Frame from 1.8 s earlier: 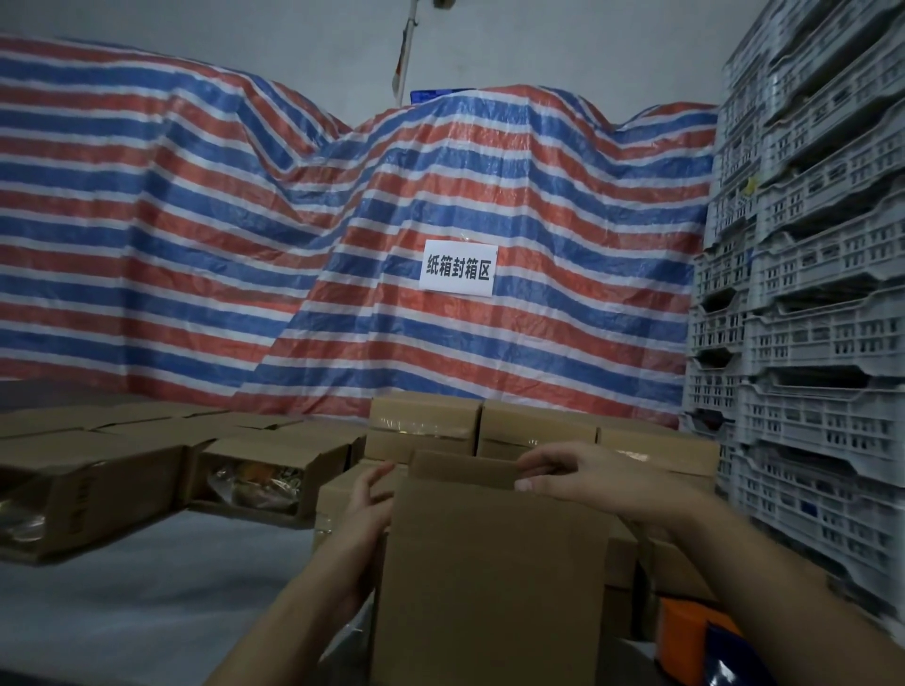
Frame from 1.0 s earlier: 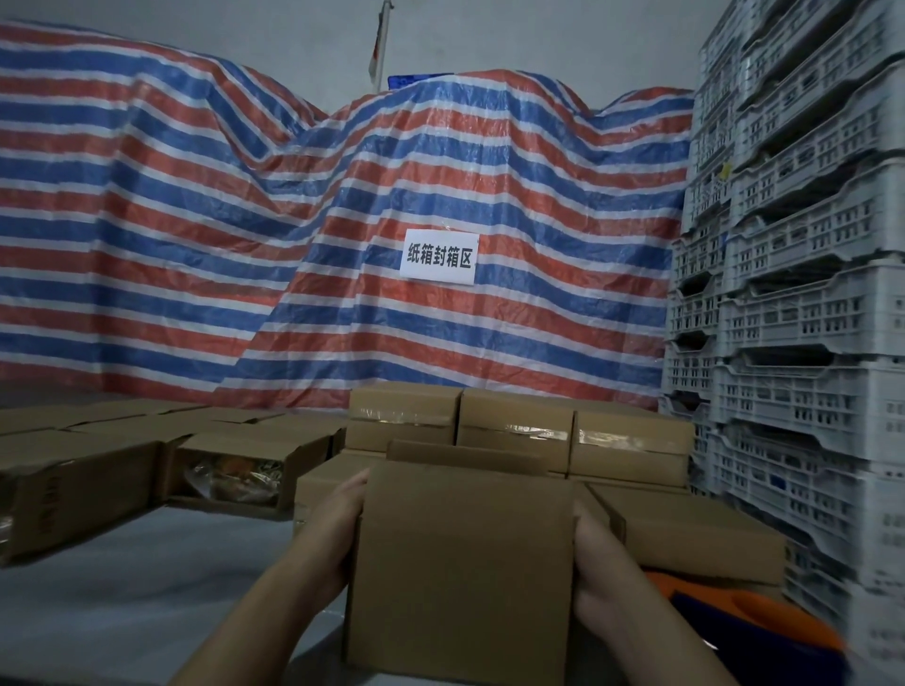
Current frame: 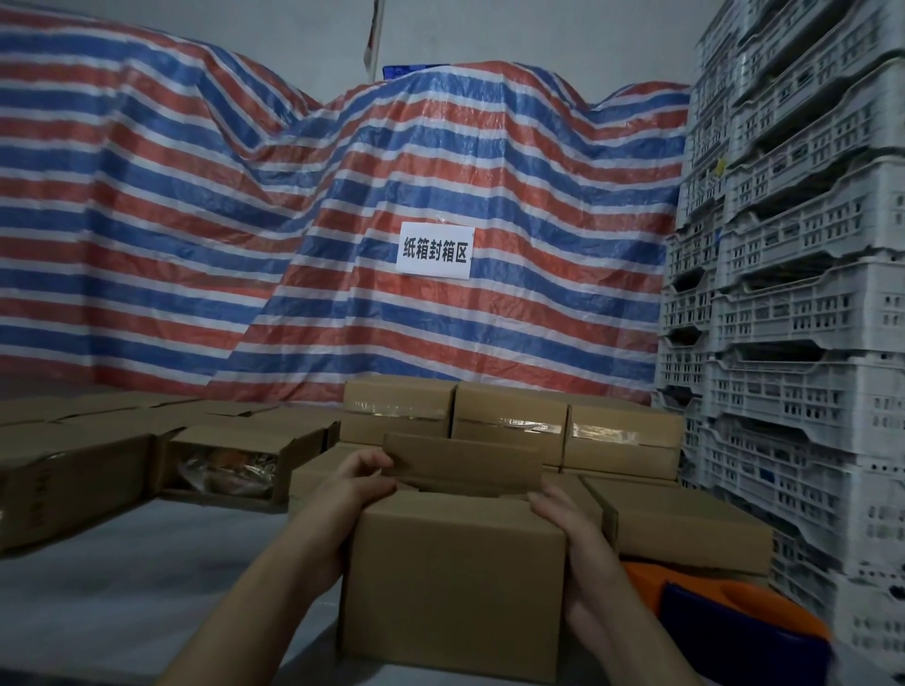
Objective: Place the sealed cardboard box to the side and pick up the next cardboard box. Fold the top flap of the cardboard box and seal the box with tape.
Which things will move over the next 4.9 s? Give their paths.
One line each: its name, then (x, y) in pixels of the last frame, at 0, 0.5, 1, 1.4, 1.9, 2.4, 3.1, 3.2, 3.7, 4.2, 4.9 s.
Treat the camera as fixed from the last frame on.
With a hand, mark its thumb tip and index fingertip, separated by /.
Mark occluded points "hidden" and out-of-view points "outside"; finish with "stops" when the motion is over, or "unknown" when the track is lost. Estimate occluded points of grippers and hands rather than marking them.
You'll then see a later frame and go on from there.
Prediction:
orange and blue tape dispenser: (735, 625) (735, 625) (735, 625) (713, 639) (698, 597) (510, 439) (501, 441) (498, 442) (525, 447) (512, 455) (497, 460)
left hand: (397, 484)/(402, 468) (393, 476)/(404, 457) (525, 527)/(510, 483) (520, 543)/(505, 480) (512, 465)/(500, 463) (414, 397)/(456, 446) (419, 418)/(419, 443) (412, 429)/(408, 441) (381, 432)/(377, 425) (344, 446)/(347, 454) (368, 479)/(358, 497)
right hand: (526, 483)/(509, 487) (521, 497)/(504, 496) (531, 495)/(510, 500) (632, 532)/(649, 529) (667, 546)/(725, 615) (483, 361)/(478, 396) (472, 363)/(473, 408) (470, 364)/(473, 407) (474, 387)/(490, 419) (449, 401)/(473, 426) (433, 417)/(447, 437)

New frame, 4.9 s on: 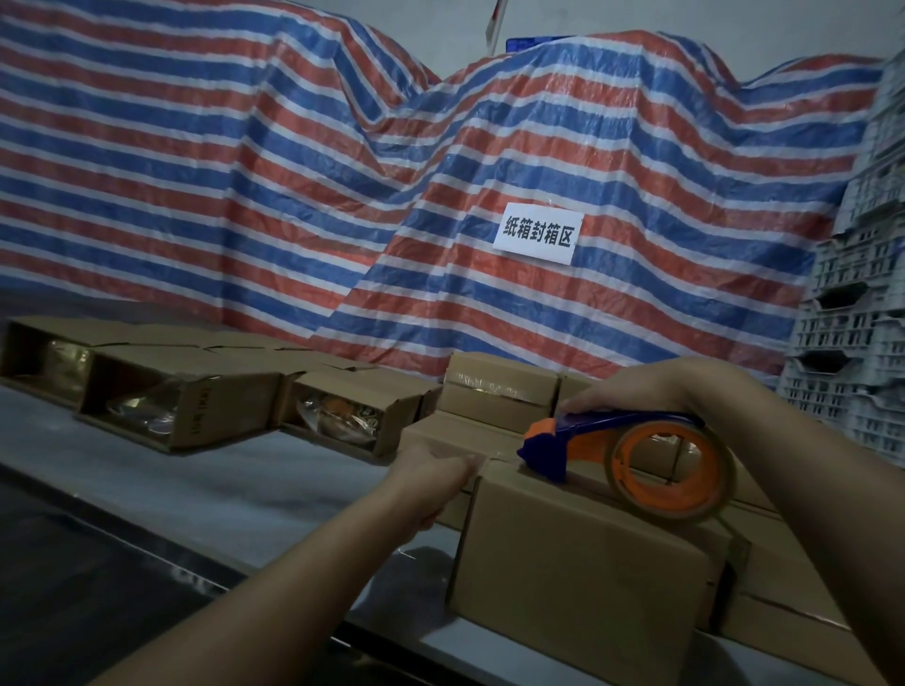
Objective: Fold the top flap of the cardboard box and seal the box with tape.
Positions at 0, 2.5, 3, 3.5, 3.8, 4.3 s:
orange and blue tape dispenser: (639, 458) (783, 500) (818, 546) (858, 600) outside (808, 654)
left hand: (480, 451)/(467, 466) (514, 418)/(499, 439) (646, 542)/(603, 486) (726, 572)/(690, 481) (730, 570)/(702, 510) (733, 568)/(718, 512)
right hand: (553, 401)/(563, 424) (667, 444)/(724, 470) unknown

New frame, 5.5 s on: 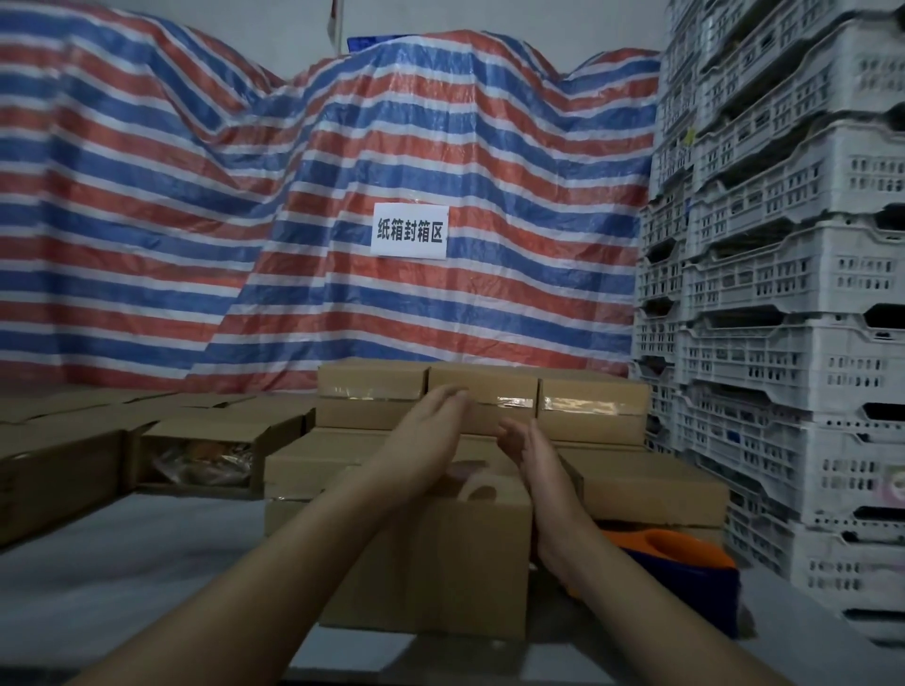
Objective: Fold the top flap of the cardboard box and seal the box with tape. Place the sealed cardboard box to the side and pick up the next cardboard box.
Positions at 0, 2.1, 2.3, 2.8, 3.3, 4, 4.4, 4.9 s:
brown cardboard box: (427, 549) (366, 414) (359, 415) stops
brown cardboard box: (50, 478) (50, 478) (50, 478) (50, 478) (50, 478) outside outside outside
left hand: (465, 390)/(480, 390) (271, 394)/(298, 403) (299, 405)/(307, 408) (322, 463)/(313, 426) (162, 369)/(174, 401) outside outside outside
right hand: (525, 421)/(491, 420) (409, 361)/(400, 404) (390, 343)/(417, 341) (367, 456)/(387, 360) (247, 356)/(273, 322) outside outside (101, 417)/(106, 443)

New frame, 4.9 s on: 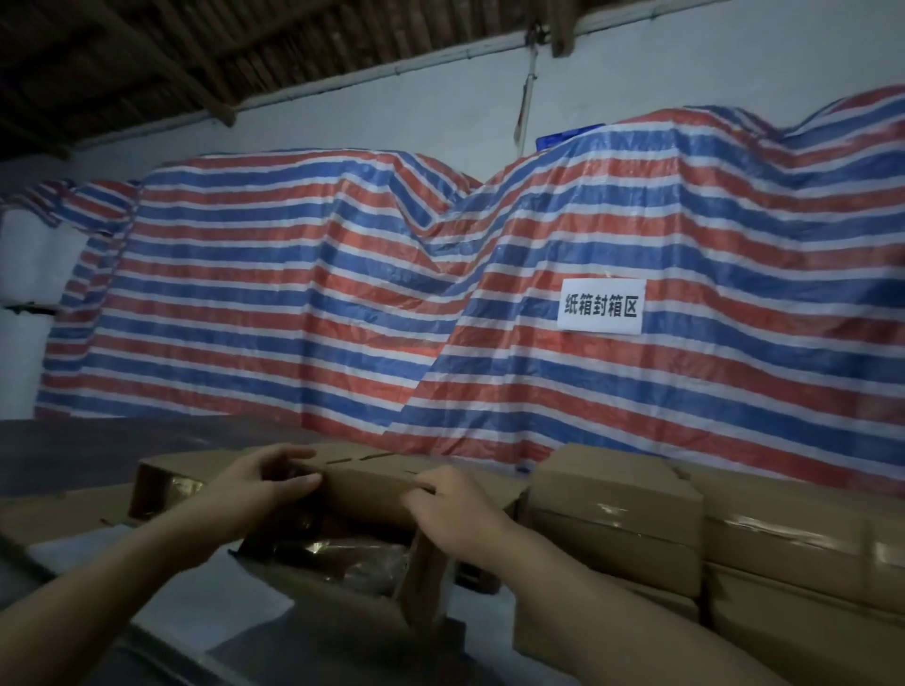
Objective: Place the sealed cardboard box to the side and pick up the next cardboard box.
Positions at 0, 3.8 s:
brown cardboard box: (361, 545) outside
left hand: (315, 484)/(323, 453) (627, 554)/(693, 607)
right hand: (401, 494)/(407, 522) (847, 635)/(834, 616)

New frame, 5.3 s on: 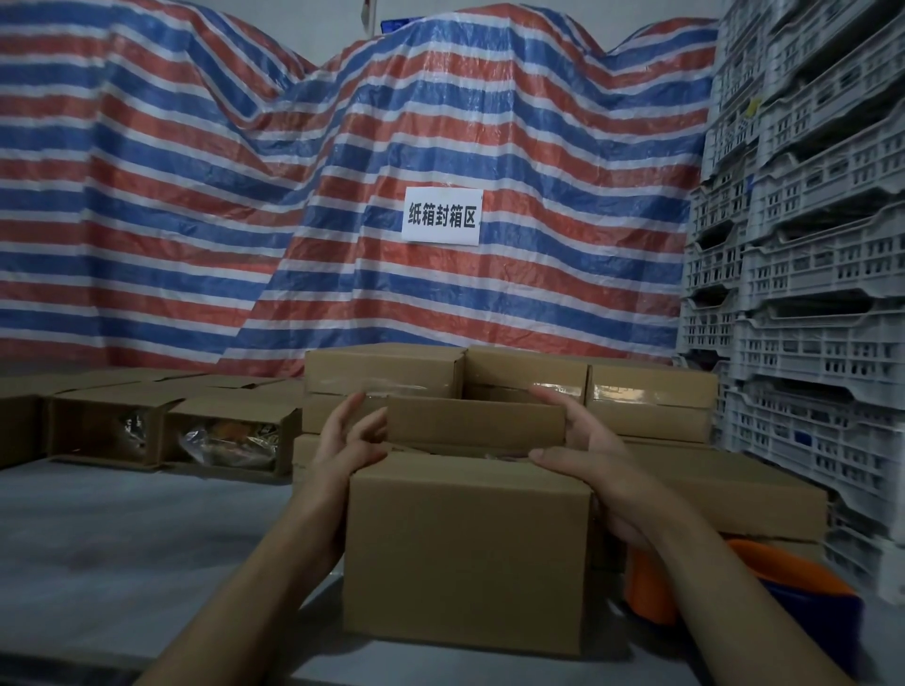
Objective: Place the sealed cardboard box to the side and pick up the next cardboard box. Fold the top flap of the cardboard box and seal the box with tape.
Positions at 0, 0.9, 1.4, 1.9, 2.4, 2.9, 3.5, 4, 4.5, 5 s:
orange and blue tape dispenser: (764, 601) (764, 601) (764, 601) (750, 611) (693, 412) (522, 389) (505, 391) (501, 398) (506, 407) (490, 416)
brown cardboard box: (467, 545) (465, 548) (464, 556) (464, 556) (468, 557) (474, 558) (475, 558) (480, 556) stops
left hand: (388, 443)/(369, 384) (385, 435)/(416, 447) (540, 514)/(517, 452) (543, 519)/(503, 473) (532, 455)/(507, 456) (413, 337)/(481, 409) (428, 369)/(447, 388) (402, 385)/(417, 398) (356, 403)/(365, 398) (338, 449)/(341, 455)
right hand: (526, 460)/(524, 389) (526, 452)/(496, 448) (551, 432)/(525, 424) (683, 544)/(738, 590) (655, 322)/(652, 409) (492, 314)/(489, 352) (476, 316)/(476, 356) (467, 338)/(482, 375) (461, 351)/(488, 380) (438, 362)/(470, 383)

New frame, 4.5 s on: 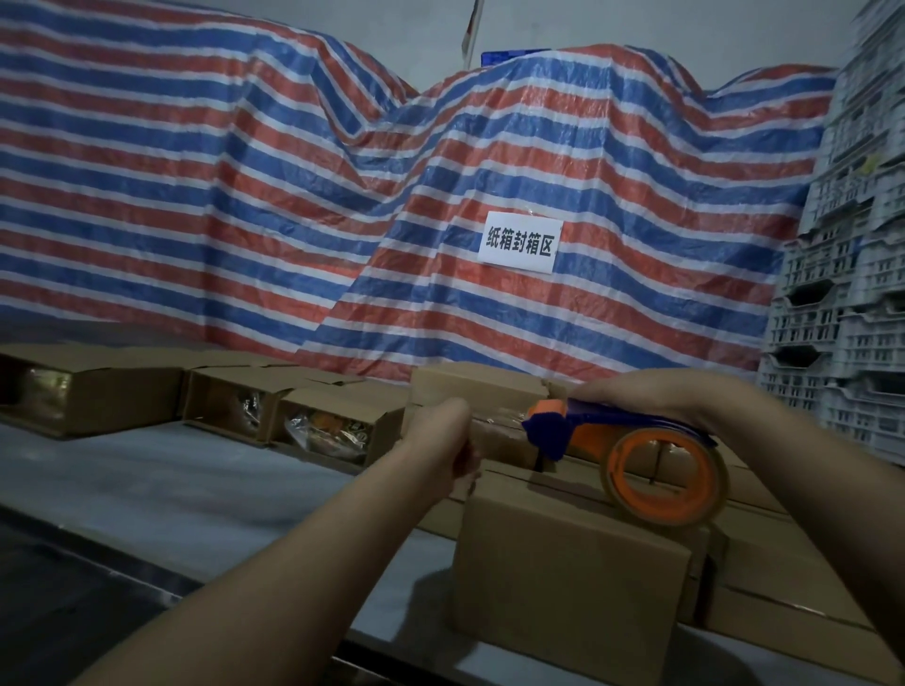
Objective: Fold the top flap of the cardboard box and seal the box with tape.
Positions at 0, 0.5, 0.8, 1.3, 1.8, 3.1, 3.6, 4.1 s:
orange and blue tape dispenser: (636, 460) (622, 466) (618, 470) (616, 470) (617, 468) (774, 505) (843, 524) (862, 578)
brown cardboard box: (570, 577) (570, 577) (570, 577) (565, 579) (566, 581) (567, 583) (565, 587) (572, 596)
left hand: (463, 422)/(472, 419) (440, 460)/(443, 466) (447, 475)/(449, 488) (464, 500)/(468, 520) (501, 460)/(480, 496) (599, 480)/(576, 463) (633, 550)/(587, 513) (723, 580)/(681, 492)
right hand: (562, 390)/(581, 420) (538, 397)/(565, 420) (531, 403)/(559, 425) (528, 411)/(553, 434) (527, 416)/(549, 434) (632, 446)/(672, 467) (684, 439)/(721, 479) (691, 479)/(738, 520)

